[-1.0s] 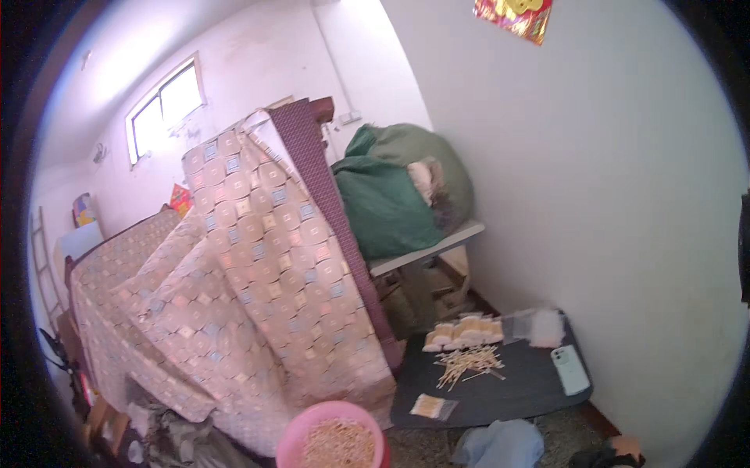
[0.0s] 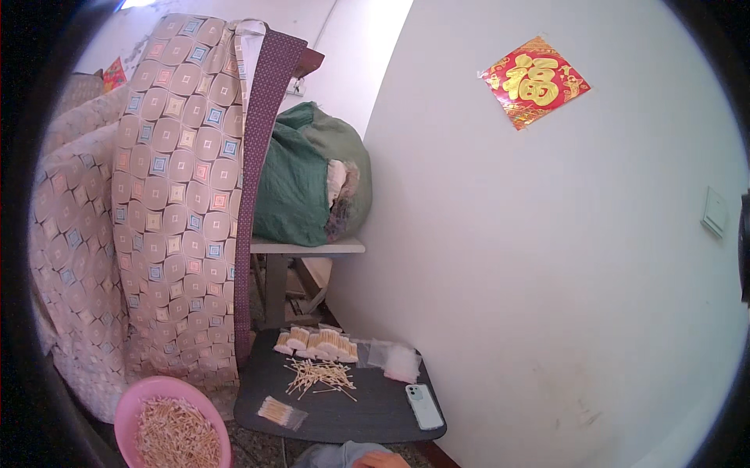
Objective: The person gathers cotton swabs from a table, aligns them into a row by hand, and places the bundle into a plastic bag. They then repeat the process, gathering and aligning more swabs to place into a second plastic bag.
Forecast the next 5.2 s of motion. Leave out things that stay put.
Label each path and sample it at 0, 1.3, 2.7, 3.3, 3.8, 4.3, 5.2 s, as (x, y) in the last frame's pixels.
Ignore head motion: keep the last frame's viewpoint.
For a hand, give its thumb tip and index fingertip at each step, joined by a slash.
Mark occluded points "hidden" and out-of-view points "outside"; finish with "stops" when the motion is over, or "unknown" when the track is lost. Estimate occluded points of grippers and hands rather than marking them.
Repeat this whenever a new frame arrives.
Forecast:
left hand: outside outside/(349, 452) outside/(172, 382) unknown

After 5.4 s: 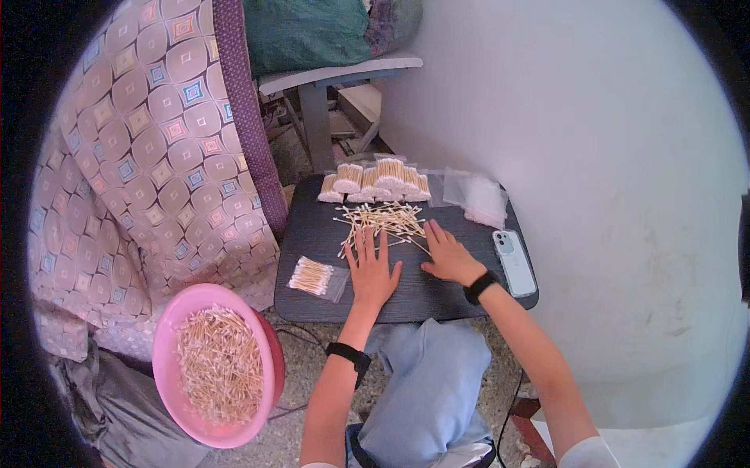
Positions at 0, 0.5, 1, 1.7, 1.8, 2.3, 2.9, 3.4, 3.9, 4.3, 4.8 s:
small bunch of cotton swabs: hidden (409, 231) (428, 257) (416, 270) (417, 274) (445, 277) (473, 275) stops
left hand: (398, 263)/(379, 232) (398, 262)/(382, 237) (397, 261)/(392, 237) (418, 287)/(407, 260) (417, 286)/(409, 259) (421, 296)/(417, 264) (421, 295)/(418, 265) (420, 297)/(418, 269) (508, 391)/(515, 337) (512, 374)/(516, 325) (448, 336)/(454, 304)
right hand: (423, 267)/(426, 224) (414, 240)/(420, 235) (448, 269)/(449, 262) (428, 278)/(421, 258) (425, 286)/(421, 261) (460, 310)/(454, 290) outside outside (531, 298)/(548, 279) (435, 245)/(428, 247) (418, 282)/(420, 257)

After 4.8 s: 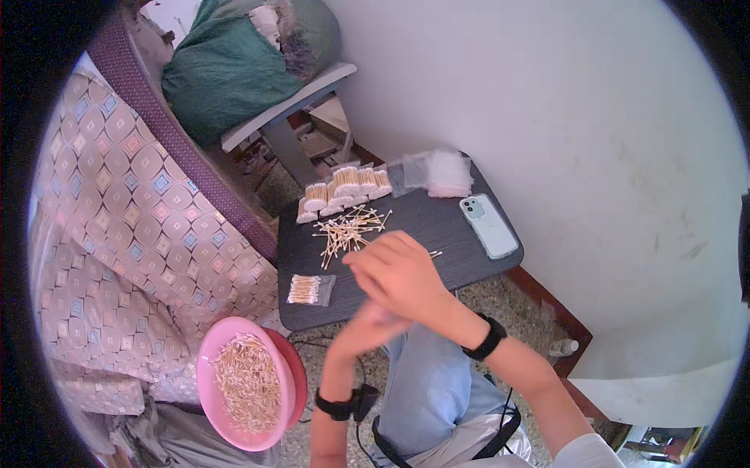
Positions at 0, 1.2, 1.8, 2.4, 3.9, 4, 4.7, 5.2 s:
small bunch of cotton swabs: (434, 254) (434, 254) (403, 264) (396, 265) (397, 261) (397, 264) stops
left hand: (408, 315)/(412, 284) (396, 253)/(396, 245) (387, 283)/(376, 254) (403, 278)/(392, 250) (392, 271)/(390, 255) (389, 271)/(389, 258) (391, 267)/(389, 260) (388, 264)/(385, 257)
right hand: (357, 273)/(349, 253) (364, 362)/(357, 354) (423, 274)/(412, 248) (405, 267)/(398, 251) (406, 256)/(403, 253) (404, 263)/(400, 254) (402, 264)/(401, 259) (401, 265)/(395, 258)

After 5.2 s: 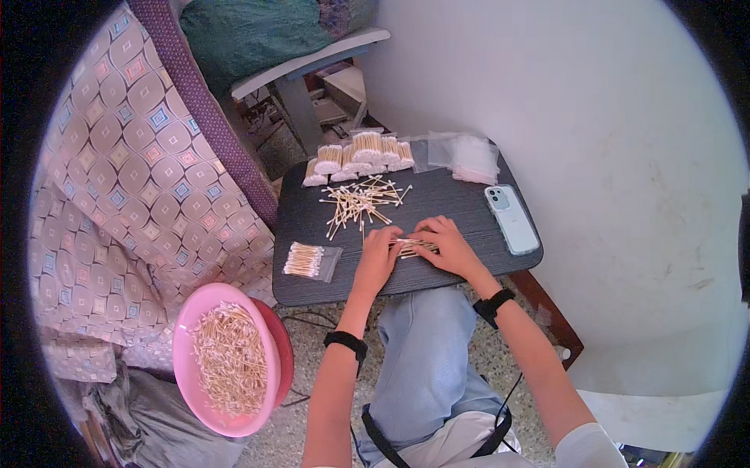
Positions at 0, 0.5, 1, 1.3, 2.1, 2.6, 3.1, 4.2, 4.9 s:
left hand: (402, 243)/(400, 235) (407, 250)/(407, 235) (409, 247)/(406, 231) (408, 247)/(404, 231) (411, 249)/(408, 233) (410, 250)/(410, 235) (404, 249)/(403, 245) (414, 259)/(414, 254) (406, 255)/(407, 247)
right hand: (416, 247)/(411, 238) (421, 242)/(414, 232) (420, 238)/(417, 226) (424, 237)/(419, 228) (422, 234)/(418, 221) (426, 237)/(419, 217) (422, 237)/(420, 214) (426, 240)/(415, 226) (431, 246)/(429, 240)

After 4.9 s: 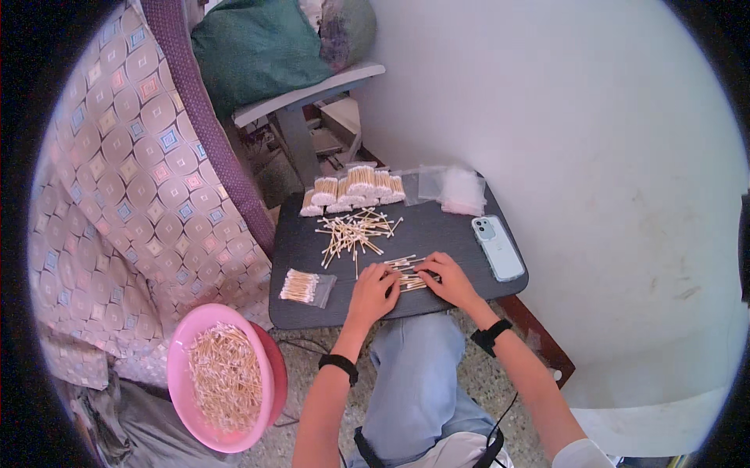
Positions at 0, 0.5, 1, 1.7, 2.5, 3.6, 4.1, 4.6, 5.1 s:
left hand: (396, 285)/(397, 277) (394, 284)/(394, 280) (394, 282)/(393, 280) (397, 285)/(396, 278) (393, 278)/(394, 270) (391, 281)/(394, 270) (399, 282)/(399, 262) (397, 279)/(389, 257) (388, 299)/(377, 275)
right hand: (420, 276)/(418, 270) (419, 279)/(418, 274) (419, 275)/(421, 271) (420, 281)/(419, 276) (421, 278)/(421, 272) (419, 277)/(414, 267) (414, 279)/(409, 257) (416, 268)/(418, 244) (418, 284)/(418, 257)

